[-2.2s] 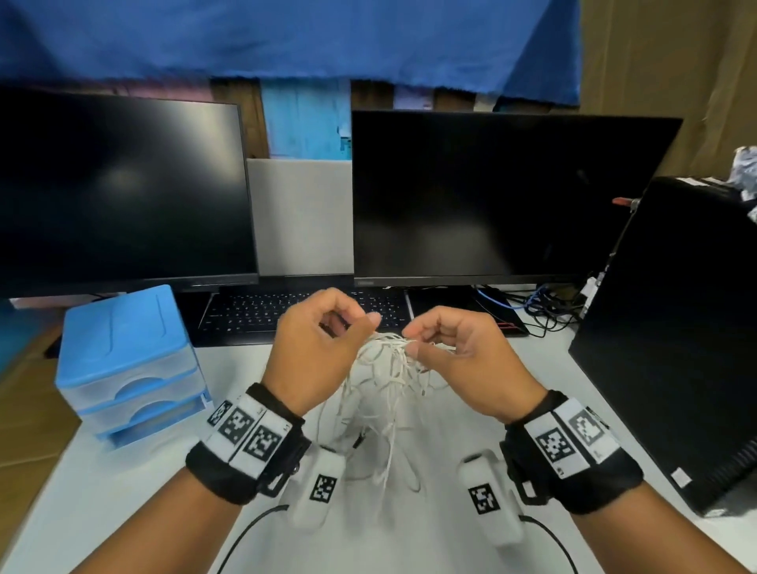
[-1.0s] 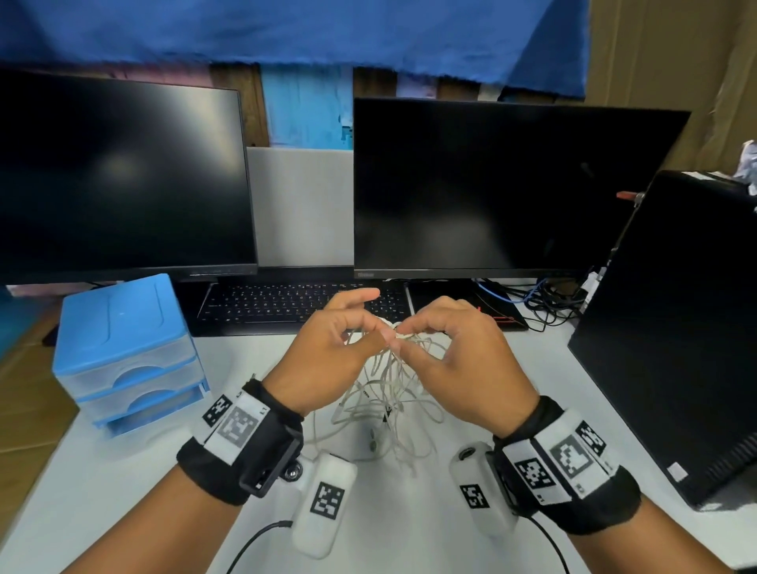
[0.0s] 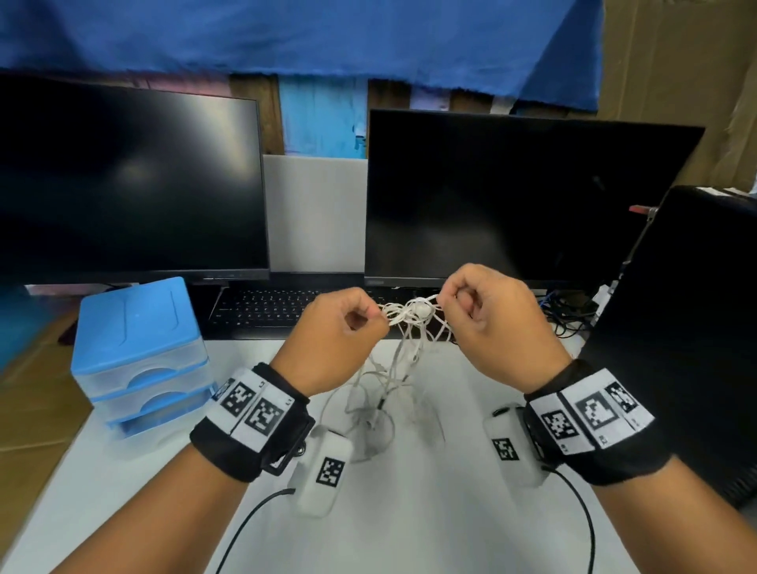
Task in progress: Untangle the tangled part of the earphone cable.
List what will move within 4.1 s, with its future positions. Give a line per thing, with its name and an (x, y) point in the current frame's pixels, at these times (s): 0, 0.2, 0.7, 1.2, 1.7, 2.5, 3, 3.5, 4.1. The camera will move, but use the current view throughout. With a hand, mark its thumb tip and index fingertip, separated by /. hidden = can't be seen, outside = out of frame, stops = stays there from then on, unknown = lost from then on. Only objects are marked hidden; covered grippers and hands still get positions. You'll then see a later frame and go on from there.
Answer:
tangled bunch of white earphones: (405, 343) (401, 349) (403, 355) (394, 370) (385, 400) (385, 406) (383, 417) (385, 406) (380, 440)
left hand: (382, 317)/(384, 328) (376, 302)/(380, 313) (382, 307)/(389, 297) (384, 317)/(392, 323) (391, 340)/(382, 338) (357, 366)/(377, 358) (367, 374)/(389, 381) (378, 376)/(379, 370) (400, 409)/(386, 405)
right hand: (449, 296)/(444, 307) (437, 292)/(429, 292) (419, 316)/(413, 334) (408, 338)/(398, 341) (392, 364)/(401, 345) (461, 359)/(448, 364) (393, 386)/(392, 382) (408, 386)/(410, 354) (390, 404)/(384, 398)

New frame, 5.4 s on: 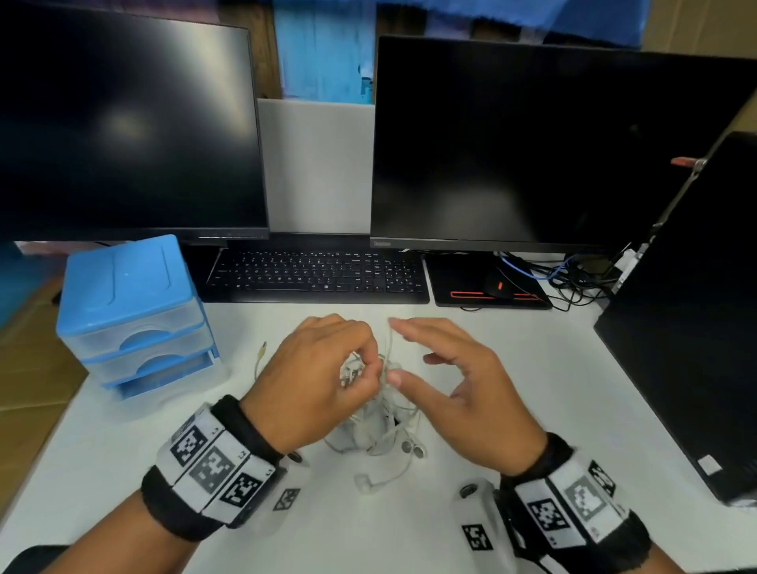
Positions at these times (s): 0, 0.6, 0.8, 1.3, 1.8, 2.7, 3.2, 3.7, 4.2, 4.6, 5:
tangled bunch of white earphones: (378, 414) (346, 361) (363, 375) (380, 402) (380, 404) (360, 353) (390, 357) (400, 361) (393, 364) (466, 346) (517, 294)
left hand: (380, 365)/(373, 366) (327, 293)/(329, 290) (357, 310)/(358, 306) (384, 336)/(390, 325) (383, 338)/(388, 333) (372, 287)/(374, 241) (381, 304)/(390, 291) (394, 264)/(403, 275) (400, 293)/(402, 299) (316, 200)/(338, 265) (281, 151)/(388, 205)
right hand: (389, 374)/(386, 330) (494, 318)/(506, 342) (447, 323)/(445, 316) (409, 360)/(412, 358) (406, 367)/(400, 367) (389, 309)/(376, 310) (421, 306)/(408, 310) (410, 318)/(401, 286) (471, 268)/(472, 263) (519, 195)/(502, 232) (481, 121)/(483, 220)

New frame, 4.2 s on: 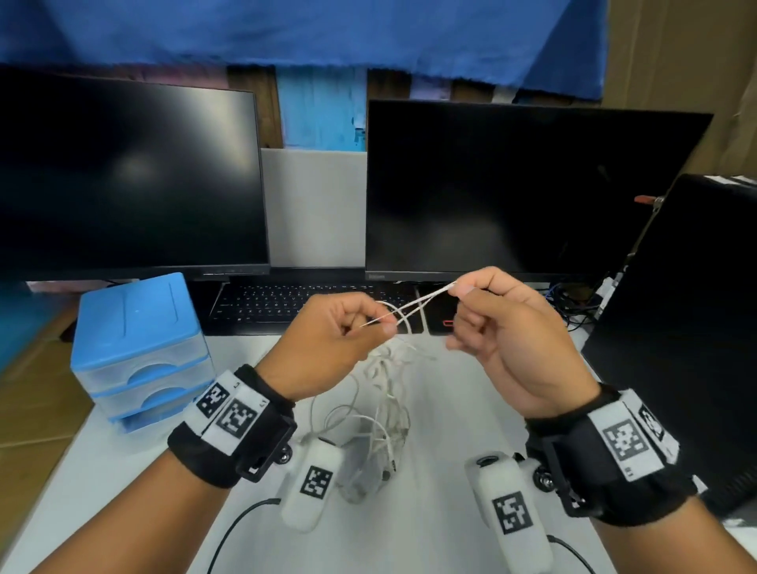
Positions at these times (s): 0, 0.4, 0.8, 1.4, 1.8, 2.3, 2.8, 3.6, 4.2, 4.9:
tangled bunch of white earphones: (386, 391) (452, 373) (495, 324) (518, 289) (619, 244) (532, 274) (474, 319) (467, 324) (465, 298) (437, 295)
left hand: (391, 325)/(393, 330) (315, 243)/(335, 300) (285, 203)/(379, 246) (256, 238)/(264, 277) (277, 299)/(269, 327) (427, 249)/(407, 207) outside (436, 285)/(441, 282) (416, 199)/(433, 209) (433, 201)/(445, 197)
right hand: (454, 301)/(453, 297) (493, 236)/(480, 269) (456, 177)/(463, 258) (512, 157)/(529, 218) (594, 40)/(610, 108) (472, 128)/(490, 166) (456, 290)/(461, 307) (477, 278)/(458, 293) (496, 249)/(478, 262) (443, 232)/(447, 241)

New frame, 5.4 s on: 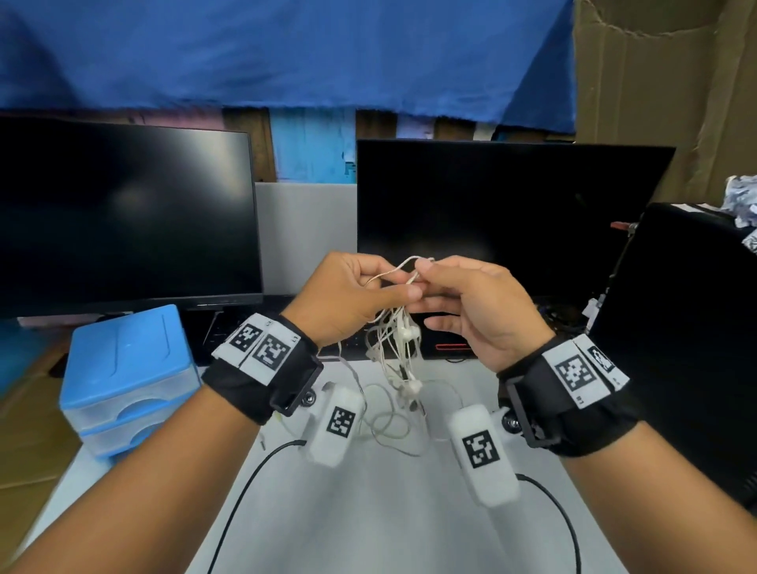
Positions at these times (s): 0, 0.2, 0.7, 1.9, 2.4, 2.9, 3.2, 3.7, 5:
tangled bunch of white earphones: (400, 337) (404, 323) (414, 343) (396, 354) (398, 353) (395, 399) (435, 400) (441, 408) (401, 431)
left hand: (420, 287)/(414, 285) (401, 288)/(397, 300) (408, 325)/(406, 332) (402, 313)/(406, 320) (402, 307)/(394, 325) (426, 330)/(422, 353) (388, 244)/(381, 264) (362, 302)/(370, 318) (391, 407)/(391, 387)
right hand: (418, 264)/(413, 278) (439, 266)/(435, 279) (431, 277)/(423, 283) (419, 326)/(417, 312) (425, 338)/(429, 351) (399, 358)/(415, 325) (412, 351)/(412, 359) (448, 353)/(440, 359) (404, 407)/(412, 405)

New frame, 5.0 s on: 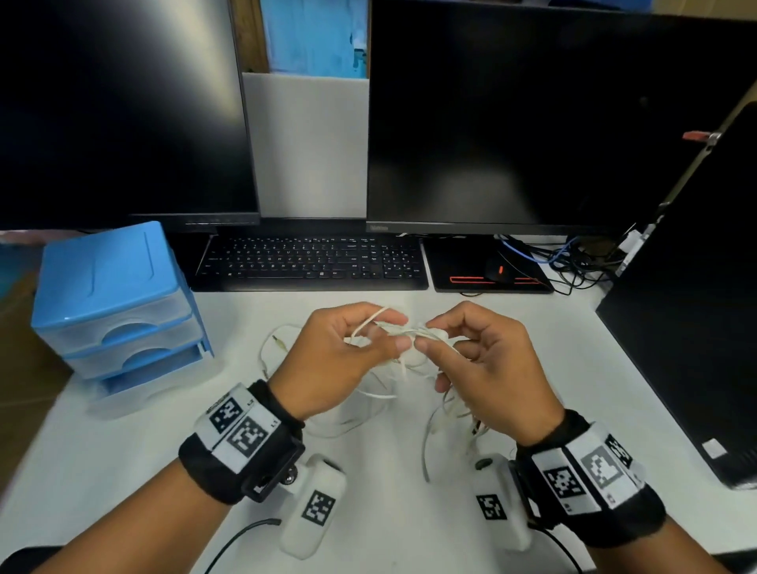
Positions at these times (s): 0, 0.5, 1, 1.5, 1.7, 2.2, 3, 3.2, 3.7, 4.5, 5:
tangled bunch of white earphones: (416, 367) (408, 367) (410, 366) (408, 366) (417, 369) (423, 400) (555, 355) (556, 348) (479, 364) (519, 387) (510, 387)
white earphone cable: hidden hidden hidden hidden hidden hidden (295, 203) (275, 240) (309, 239) (369, 237) (258, 322)
left hand: (406, 341)/(406, 319) (393, 326)/(399, 333) (394, 319)/(402, 327) (389, 323)/(391, 330) (393, 324)/(397, 321) (403, 277)/(425, 284) (304, 40)/(339, 98) (304, 158)/(316, 193) (457, 344)/(455, 320) (364, 205)/(363, 239) (298, 227)/(287, 261)
right hand: (421, 341)/(430, 340) (424, 346)/(409, 335) (417, 352)/(423, 340) (404, 369)/(413, 348) (417, 339)/(414, 331) (447, 327)/(453, 293) (585, 235)/(554, 208) (573, 238)/(513, 257) (480, 285)/(446, 315) (560, 316)/(570, 344) (462, 321)/(464, 311)

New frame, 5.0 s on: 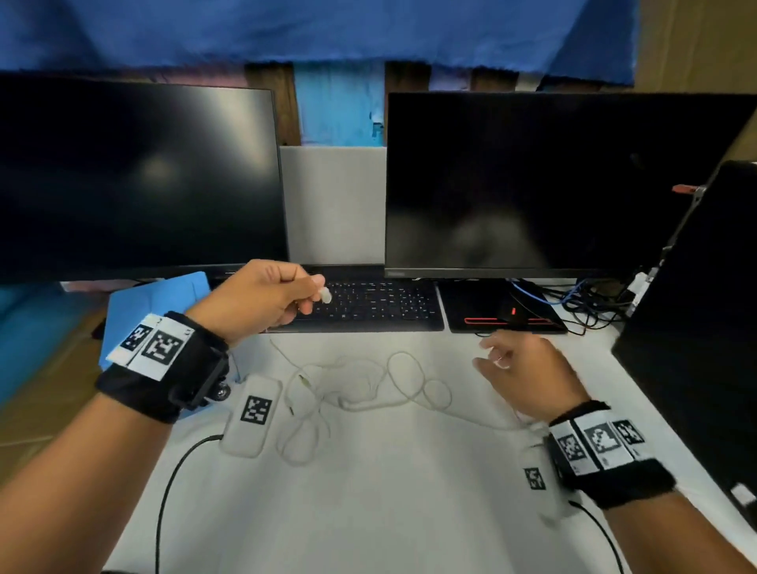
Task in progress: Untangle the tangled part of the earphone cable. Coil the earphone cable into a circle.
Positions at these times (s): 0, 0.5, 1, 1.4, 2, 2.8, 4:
tangled bunch of white earphones: (520, 424) (544, 422) (564, 421) (497, 404) (546, 426) stops
white earphone cable: (290, 361) (317, 396) (314, 305) (316, 300) (397, 457) (392, 326) (380, 282)
left hand: (325, 278)/(315, 308) (319, 418)/(306, 405) (309, 275)/(309, 292) (315, 265)/(311, 282) (317, 384)/(320, 366) (361, 325)/(350, 356) (344, 325)/(368, 361)
right hand: (473, 361)/(476, 351) (500, 384)/(502, 378) (391, 409)/(392, 394) (484, 363)/(490, 363) (418, 378)/(408, 380) (368, 317)/(365, 325) (414, 246)/(396, 254)

